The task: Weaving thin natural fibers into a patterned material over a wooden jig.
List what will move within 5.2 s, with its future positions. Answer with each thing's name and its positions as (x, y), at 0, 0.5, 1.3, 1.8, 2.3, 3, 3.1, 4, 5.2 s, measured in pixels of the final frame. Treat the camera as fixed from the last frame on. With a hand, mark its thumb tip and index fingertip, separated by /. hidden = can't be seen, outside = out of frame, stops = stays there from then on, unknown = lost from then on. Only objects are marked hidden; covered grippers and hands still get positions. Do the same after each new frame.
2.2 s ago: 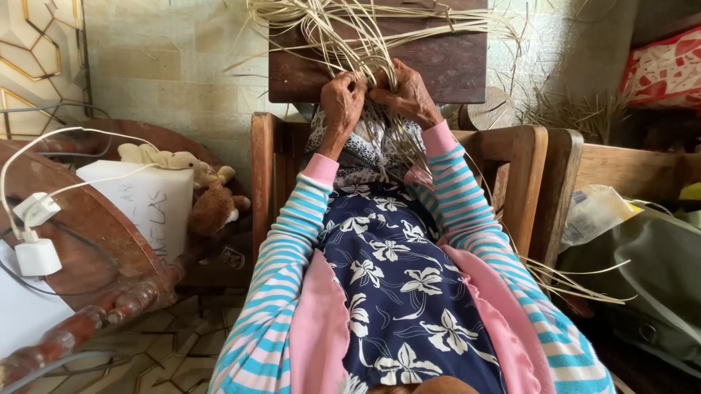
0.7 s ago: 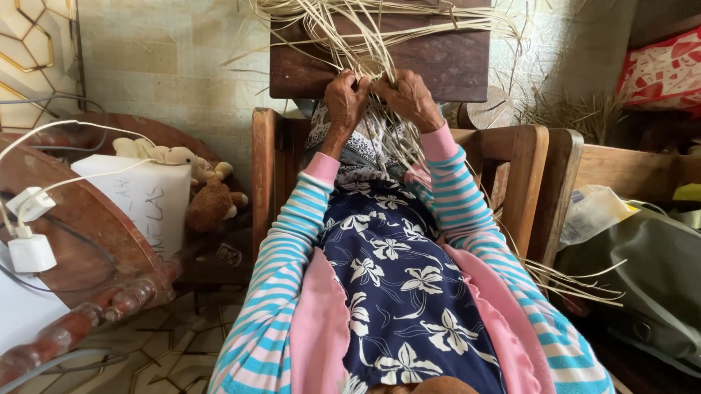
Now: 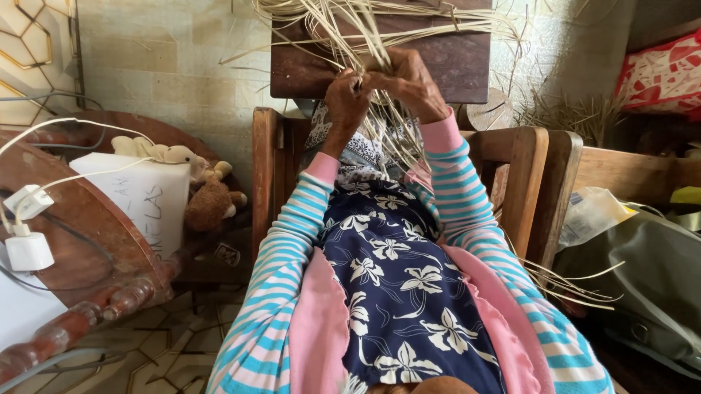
partly woven bunch of pale fibers: (367, 70) (375, 71) (380, 73) (379, 76) (378, 76) (370, 67) (369, 67) (375, 82) (399, 63)
left hand: (374, 74)/(365, 89) (373, 79)/(364, 81) (366, 75)/(362, 90) (365, 79)/(360, 86) (368, 74)/(357, 73) (375, 81)/(361, 81) (373, 79)/(362, 85) (368, 81)/(362, 85) (392, 71)/(386, 71)
right hand: (365, 77)/(365, 77) (367, 80)/(371, 71) (384, 83)/(387, 86) (379, 90)/(393, 103) (380, 94)/(388, 105) (368, 69)/(385, 87) (369, 82)/(394, 92) (381, 97)/(392, 105) (408, 77)/(416, 86)

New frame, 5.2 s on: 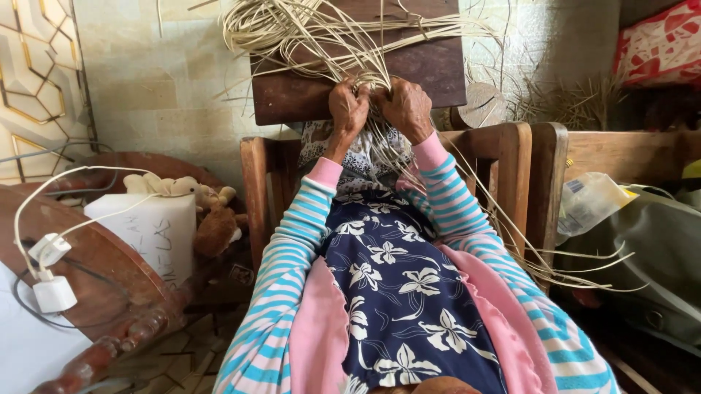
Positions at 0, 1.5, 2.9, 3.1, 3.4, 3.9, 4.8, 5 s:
partly woven bunch of pale fibers: (370, 81) (368, 81) (362, 84) (355, 87) (354, 92) (353, 89) (357, 91) (358, 91)
left hand: (365, 89)/(360, 89) (365, 89)/(364, 94) (364, 86)/(364, 95) (363, 94)/(360, 84) (365, 90)/(362, 91) (361, 108)/(365, 91) (362, 78)/(353, 76) (361, 76)/(353, 75)
right hand: (380, 94)/(389, 100) (525, 9)/outside unknown

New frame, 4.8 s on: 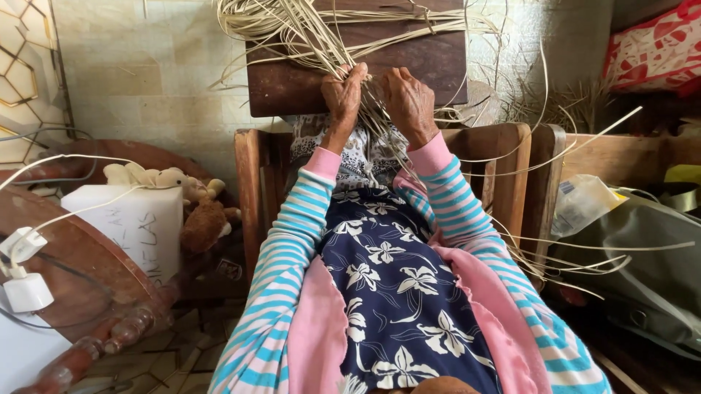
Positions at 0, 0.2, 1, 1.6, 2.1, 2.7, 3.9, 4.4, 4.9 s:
partly woven bunch of pale fibers: (359, 81) (361, 81) (377, 72) (374, 54) (343, 103) (350, 42) (346, 62) (342, 64) (333, 60)
left hand: (364, 68)/(355, 65) (364, 65)/(355, 64) (361, 45)/(350, 57) (345, 43)/(338, 56) (328, 60)/(316, 44) outside (339, 54)/(338, 59) (338, 52)/(334, 62) (327, 61)/(324, 67)
right hand: (381, 80)/(388, 83) (391, 77)/(397, 84) (394, 102)/(403, 99) (382, 83)/(391, 88) (366, 134)/(367, 126) (361, 80)/(370, 73) (355, 92)/(363, 90) (355, 95)/(363, 91) (594, 45)/(593, 63)

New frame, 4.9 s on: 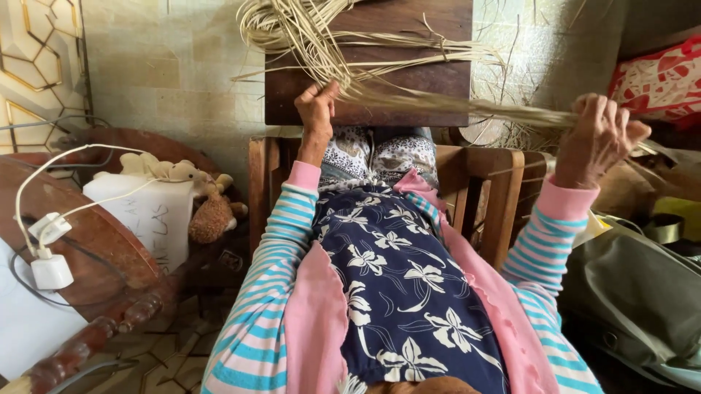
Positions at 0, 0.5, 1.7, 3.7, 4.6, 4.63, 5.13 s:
thin tied bundle of pale fibers: (407, 62) (407, 62) (406, 62) outside (410, 49) (410, 49) (398, 63)
left hand: (338, 84)/(334, 89) (351, 97)/(340, 107) (352, 93)/(337, 111) unknown
right hand: (579, 94)/(577, 110) (460, 143)/(453, 101) (432, 69)/(442, 30) (636, 45)/(621, 56) (493, 66)/(484, 69) (490, 68)/(481, 70) (467, 76)/(465, 78)

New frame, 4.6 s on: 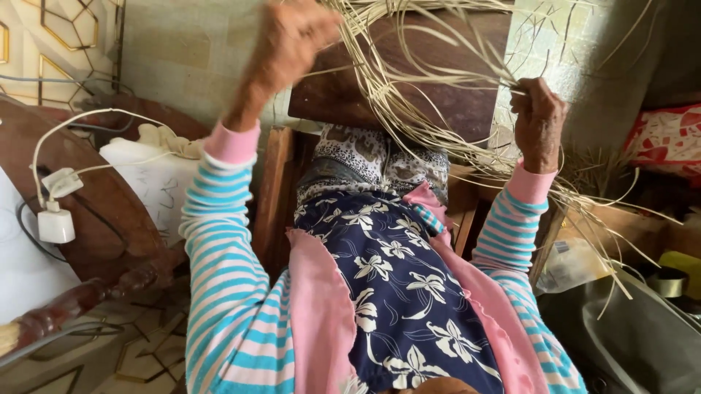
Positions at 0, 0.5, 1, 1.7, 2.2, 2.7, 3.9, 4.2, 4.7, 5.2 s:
thin tied bundle of pale fibers: (449, 60) (434, 72) (450, 35) (465, 2) outside outside hidden hidden hidden hidden
single long pale fiber strand: hidden (372, 87) (322, 69) (100, 27) (313, 15) (374, 58) (403, 92) (415, 96) (427, 95) (421, 96)
left hand: (353, 46)/(355, 41) (357, 80)/(356, 86) (278, 34)/(282, 40) (14, 52)/(45, 56) (287, 24)/(293, 31) (315, 39)/(324, 55) (378, 105)/(374, 110) (383, 109)/(372, 122) (424, 84)/(431, 89) (415, 90)/(414, 94)
right hand: (524, 91)/(515, 92) (500, 96)/(498, 97) (508, 30)/(515, 41) unknown

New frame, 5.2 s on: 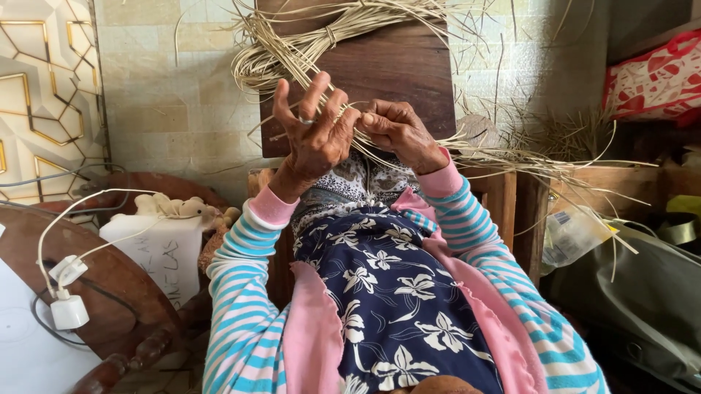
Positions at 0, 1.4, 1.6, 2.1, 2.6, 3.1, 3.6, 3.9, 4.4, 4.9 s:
single long pale fiber strand: (359, 111) (354, 127) (357, 128) (334, 62) (333, 89) (382, 61) (404, 94) (403, 93) (382, 80) (376, 65)
left hand: (350, 108)/(353, 111) (332, 137)/(328, 147) (332, 150)/(333, 162) (168, 132)/(148, 131) (24, 112)/(24, 117) (373, 85)/(387, 65) (365, 110)/(361, 118) (346, 101)/(342, 110) (162, 89)/(170, 77) (350, 113)/(348, 87)
right hand: (362, 117)/(370, 131) (373, 121)/(375, 123) (381, 113)/(382, 117) (494, 25)/(484, 41) (607, 35)/(600, 42) (376, 56)/(381, 52) (496, 40)/(501, 40) (529, 53)/(524, 49) (618, 94)/(616, 89) (360, 109)/(364, 114)

